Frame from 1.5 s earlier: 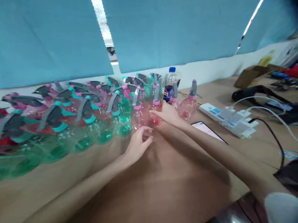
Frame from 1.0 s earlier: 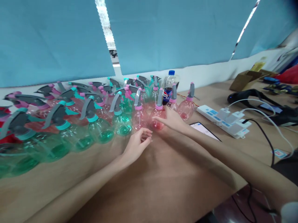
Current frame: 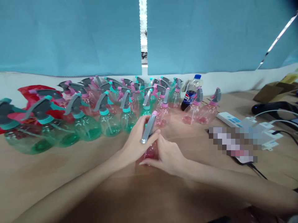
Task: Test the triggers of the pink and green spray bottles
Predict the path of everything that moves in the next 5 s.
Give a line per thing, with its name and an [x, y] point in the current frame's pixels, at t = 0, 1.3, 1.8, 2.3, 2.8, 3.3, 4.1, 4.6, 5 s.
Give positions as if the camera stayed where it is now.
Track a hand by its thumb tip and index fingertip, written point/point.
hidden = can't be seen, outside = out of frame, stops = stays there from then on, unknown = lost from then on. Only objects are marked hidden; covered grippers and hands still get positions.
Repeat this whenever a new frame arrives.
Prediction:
pink spray bottle: [149, 145] [139, 148] [140, 149] stops
left hand: [158, 130]/[156, 121] [145, 137]/[146, 136] [146, 139]/[152, 130] [146, 138]/[151, 130] [147, 137]/[152, 128] stops
right hand: [140, 163]/[150, 139] [152, 165]/[146, 146] [154, 159]/[147, 146] [154, 152]/[147, 147] [153, 153]/[149, 145] [153, 155]/[149, 145] [153, 153]/[149, 145] [154, 151]/[150, 143] [154, 150]/[150, 143]

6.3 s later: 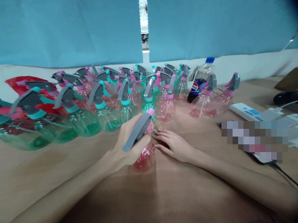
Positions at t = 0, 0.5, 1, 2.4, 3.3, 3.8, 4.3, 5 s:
left hand: [146, 134]/[150, 133] [147, 135]/[153, 125] [148, 134]/[152, 125] [148, 135]/[153, 126] [148, 135]/[147, 132] [147, 136]/[150, 134] unknown

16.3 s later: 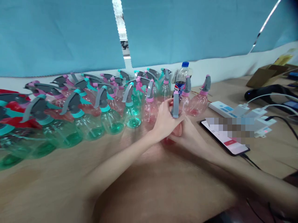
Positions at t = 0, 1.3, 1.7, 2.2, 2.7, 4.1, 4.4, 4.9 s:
pink spray bottle: [174, 123] [168, 105] stops
pink spray bottle: [184, 101] [184, 101] [184, 101] [184, 101] [184, 101] [182, 101] [186, 104] [182, 124]
left hand: [183, 115]/[175, 101] [157, 145]/[159, 138] [161, 136]/[163, 131] [167, 127]/[169, 123] [177, 126]/[177, 118] [174, 128]/[176, 122] [174, 127]/[176, 124] [176, 126]/[171, 115]
right hand: [167, 131]/[169, 115] [163, 111]/[172, 91] [162, 110]/[170, 92] [177, 111]/[185, 94] [188, 105]/[192, 96] [179, 103]/[186, 97] [182, 106]/[189, 100] [179, 130]/[183, 118]

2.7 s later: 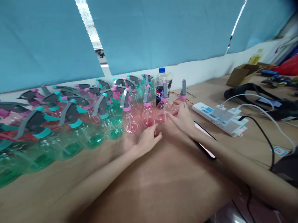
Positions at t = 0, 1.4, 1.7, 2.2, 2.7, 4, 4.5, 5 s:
pink spray bottle: [164, 107] [164, 108] [167, 111] [160, 135] [121, 163] [90, 175] [96, 172] [93, 173]
left hand: [159, 134]/[160, 125] [157, 136]/[159, 130] [156, 136]/[158, 132] [154, 137]/[149, 125] [128, 149]/[124, 133] [102, 159]/[107, 149] [107, 156]/[112, 145] [105, 157]/[110, 151]
right hand: [168, 112]/[172, 103] [160, 110]/[168, 103] [162, 113]/[170, 106] [156, 141]/[161, 127] [111, 185]/[126, 153] [126, 176]/[123, 156] [127, 175]/[124, 155] [129, 173]/[126, 154]

